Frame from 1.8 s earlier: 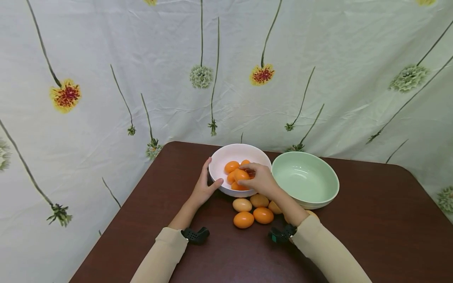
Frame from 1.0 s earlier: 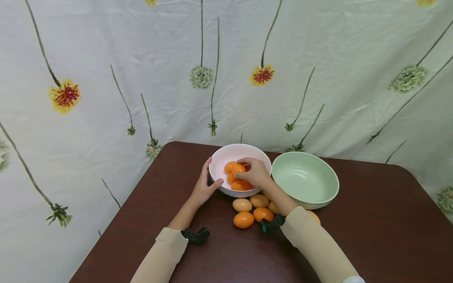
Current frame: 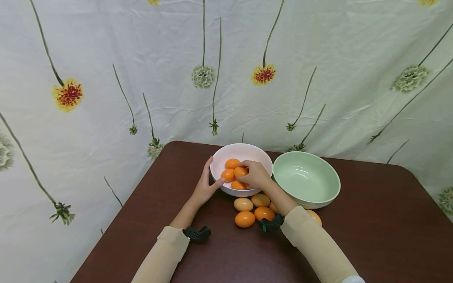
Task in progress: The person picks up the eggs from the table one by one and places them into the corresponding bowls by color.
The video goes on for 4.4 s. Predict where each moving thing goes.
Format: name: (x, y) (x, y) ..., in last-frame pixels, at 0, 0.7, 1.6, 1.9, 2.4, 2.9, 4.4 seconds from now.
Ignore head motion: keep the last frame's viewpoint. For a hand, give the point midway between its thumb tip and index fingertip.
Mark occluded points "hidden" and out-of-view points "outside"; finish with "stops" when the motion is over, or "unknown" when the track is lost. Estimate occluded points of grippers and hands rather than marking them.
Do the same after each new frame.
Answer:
right hand: (229, 172) (228, 172) (228, 172) (229, 168) (231, 167) (239, 173) (250, 205)

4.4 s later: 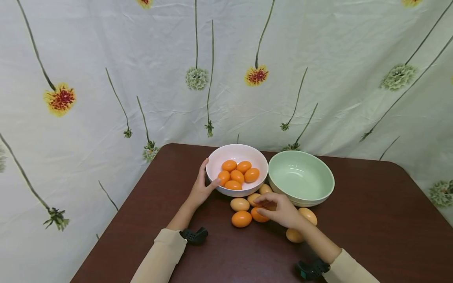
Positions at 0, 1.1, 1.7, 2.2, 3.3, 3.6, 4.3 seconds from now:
orange egg: (260, 215) (261, 216) (261, 216) (261, 215) (258, 202) (257, 198) (251, 187)
right hand: (246, 205) (247, 217) (247, 218) (248, 214) (245, 201) (244, 197) (239, 186)

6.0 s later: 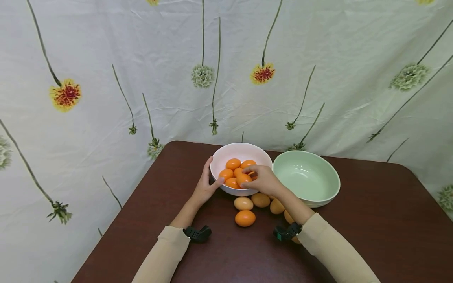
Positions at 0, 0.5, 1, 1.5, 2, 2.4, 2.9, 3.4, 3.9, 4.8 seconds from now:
right hand: (233, 179) (232, 182) (233, 183) (233, 183) (233, 181) (233, 179) (234, 182) (236, 187) (236, 195) (232, 210)

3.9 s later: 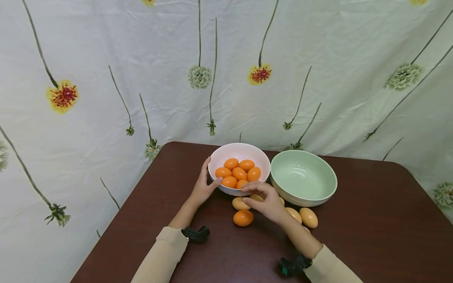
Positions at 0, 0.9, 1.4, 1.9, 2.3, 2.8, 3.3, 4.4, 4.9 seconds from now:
orange egg: (243, 218) (243, 218) (243, 220) (244, 224) (245, 225) (245, 222) (244, 211) (246, 191) (246, 182)
right hand: (233, 195) (230, 210) (229, 219) (231, 223) (233, 224) (232, 221) (231, 210) (234, 189) (234, 180)

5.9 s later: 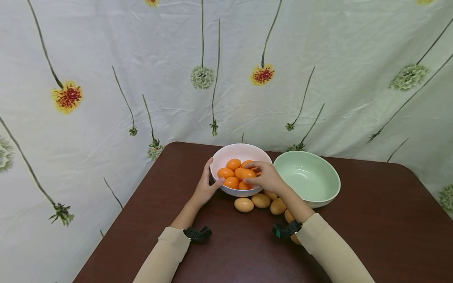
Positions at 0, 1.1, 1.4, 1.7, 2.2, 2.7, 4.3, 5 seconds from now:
right hand: (235, 173) (236, 181) (236, 183) (237, 183) (237, 183) (236, 181) (266, 165) (295, 167)

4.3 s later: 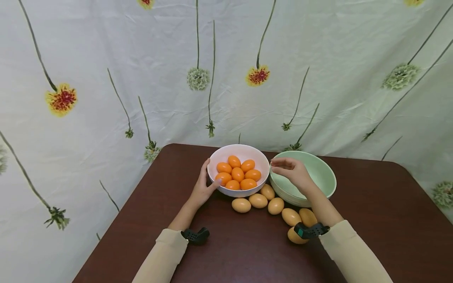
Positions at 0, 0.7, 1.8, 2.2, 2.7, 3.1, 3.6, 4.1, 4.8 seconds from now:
pale tan egg: (241, 205) (241, 205) (241, 205) (241, 205) (241, 205) (241, 205) (241, 205) (241, 205) (250, 213)
right hand: (263, 165) (292, 167) (326, 175) (323, 178) stops

